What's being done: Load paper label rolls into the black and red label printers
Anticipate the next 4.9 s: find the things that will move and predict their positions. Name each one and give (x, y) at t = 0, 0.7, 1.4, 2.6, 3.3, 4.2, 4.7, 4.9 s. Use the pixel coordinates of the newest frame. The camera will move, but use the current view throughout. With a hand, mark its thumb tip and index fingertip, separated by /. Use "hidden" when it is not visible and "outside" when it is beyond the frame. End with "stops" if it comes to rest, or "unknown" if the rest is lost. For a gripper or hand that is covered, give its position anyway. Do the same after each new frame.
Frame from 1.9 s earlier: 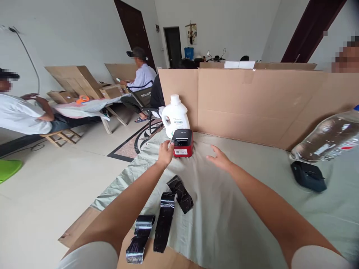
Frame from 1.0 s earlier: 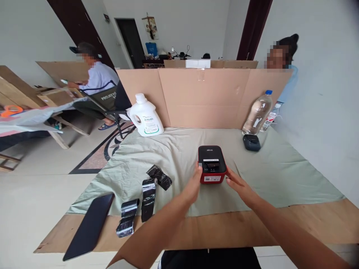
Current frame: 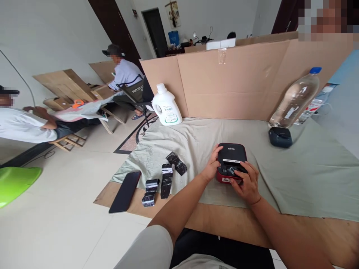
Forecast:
black label roll: (177, 163) (177, 163) (177, 163) (190, 160) (232, 157) (233, 162) hidden hidden
black label roll: hidden (232, 160) (233, 157) hidden (153, 163) stops
left hand: (219, 166)/(223, 148) (223, 154)/(229, 149) (233, 162)/(235, 154) (186, 157)/(185, 151) (232, 161)/(233, 157) (225, 153)/(228, 144) (223, 171)/(224, 158) (224, 172)/(224, 159)
right hand: (232, 178)/(234, 172) (247, 177)/(248, 159) (245, 175)/(245, 160) (245, 174)/(244, 161) (237, 178)/(235, 170) (238, 177)/(237, 173) (234, 177)/(244, 162) (234, 177)/(243, 164)

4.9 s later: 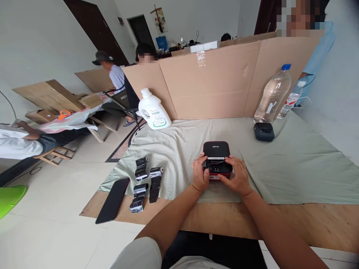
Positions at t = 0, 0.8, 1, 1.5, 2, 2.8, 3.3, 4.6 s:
red and black label printer: (217, 159) (219, 159) (216, 157) (173, 134) (161, 131) stops
small black label printer: (264, 132) (264, 132) (264, 132) (264, 132) (264, 132) (262, 128) (217, 158) (216, 168)
left hand: (207, 170)/(208, 158) (208, 161)/(209, 154) (203, 159)/(201, 150) (163, 132)/(164, 128) (148, 127)/(150, 128) (212, 163)/(212, 155) (208, 163)/(211, 157) (207, 165)/(211, 154)
right hand: (218, 174)/(225, 160) (234, 167)/(229, 154) (233, 172)/(230, 153) (218, 175)/(216, 161) (214, 177)/(213, 166) (254, 134)/(261, 125) (217, 165)/(218, 152) (217, 166)/(225, 154)

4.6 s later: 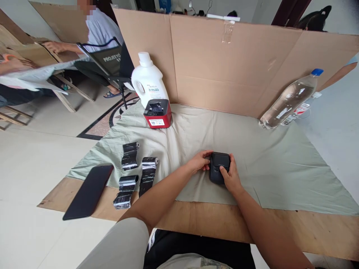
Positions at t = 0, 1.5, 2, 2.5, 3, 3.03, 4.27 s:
white printed label roll: hidden hidden (223, 161) (224, 160) (224, 159) (224, 159) (147, 166)
left hand: (211, 163)/(215, 151) (212, 163)/(213, 153) (216, 159)/(219, 160) (223, 162)/(225, 159) (223, 164)/(222, 158) (223, 164)/(223, 157) (120, 193)/(128, 186)
right hand: (221, 166)/(230, 153) (233, 159)/(231, 161) (232, 161)/(231, 150) (234, 159)/(229, 151) (231, 160)/(226, 155) stops

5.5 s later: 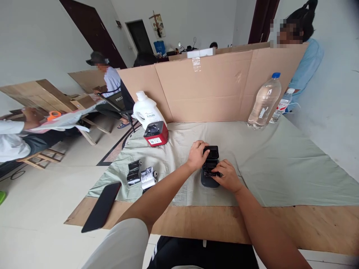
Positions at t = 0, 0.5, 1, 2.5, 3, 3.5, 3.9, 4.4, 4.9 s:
red and black label printer: (156, 134) (156, 134) (156, 134) (154, 134) (186, 144) (210, 171) (208, 172) (209, 171) (209, 168)
small black label printer: (210, 167) (211, 173) (211, 171) (257, 136) stops
left hand: (209, 151)/(210, 146) (203, 169)/(208, 165) (199, 172)/(203, 165) (141, 131)/(146, 132) (174, 145)/(177, 139) (194, 176)/(195, 165) (195, 174)/(200, 161) (196, 175)/(195, 154) (197, 174)/(197, 157)
right hand: (211, 174)/(212, 172) (218, 166)/(214, 163) (205, 174)/(210, 168) (159, 138)/(162, 130) (199, 161)/(197, 146) (227, 185)/(226, 172) (215, 181)/(212, 178) (213, 183)/(213, 178) (220, 184)/(221, 168)

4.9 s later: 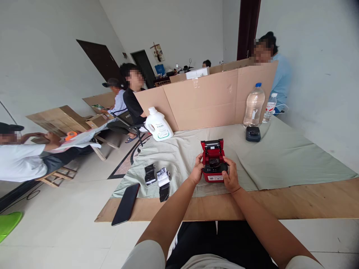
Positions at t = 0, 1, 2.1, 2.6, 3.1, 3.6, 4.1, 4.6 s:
black label roll: (214, 162) (216, 158) (167, 166) stops
black label roll: (150, 174) (150, 174) (152, 174) (157, 163) (215, 159) (216, 158) (214, 162) hidden
left hand: (205, 167)/(204, 154) (218, 162)/(217, 158) (158, 163)/(156, 160) (157, 165)/(157, 159) (214, 161)/(217, 156) (216, 159)/(218, 157) (208, 148)/(210, 143) (206, 168)/(209, 159)
right hand: (224, 171)/(224, 159) (229, 166)/(224, 160) (228, 166)/(223, 160) (227, 165)/(223, 160) (226, 165)/(224, 160) (226, 166)/(223, 160) (222, 169)/(220, 165) (216, 172)/(221, 158)

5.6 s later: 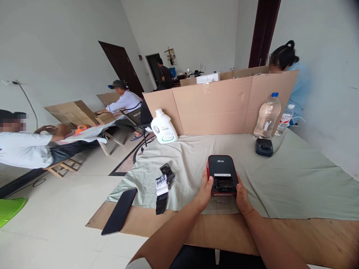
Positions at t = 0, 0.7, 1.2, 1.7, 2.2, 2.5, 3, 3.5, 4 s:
red and black label printer: (222, 175) (177, 144) (169, 146) stops
small black label printer: (264, 147) (264, 147) (264, 147) (264, 147) (262, 145) (247, 153) (219, 178) stops
left hand: (211, 177)/(208, 167) (169, 140)/(172, 141) (161, 143)/(158, 141) (218, 177)/(218, 170) (217, 179)/(218, 173) (218, 179)/(219, 172) (210, 170)/(213, 173) (212, 175)/(213, 167) (213, 176)/(214, 167)
right hand: (238, 185)/(233, 171) (214, 195)/(213, 186) (215, 196)/(211, 189) (216, 226)/(211, 203) (252, 147)/(262, 141) (245, 156)/(250, 148) (214, 188)/(218, 176) (223, 171)/(226, 164) (222, 173)/(228, 165)

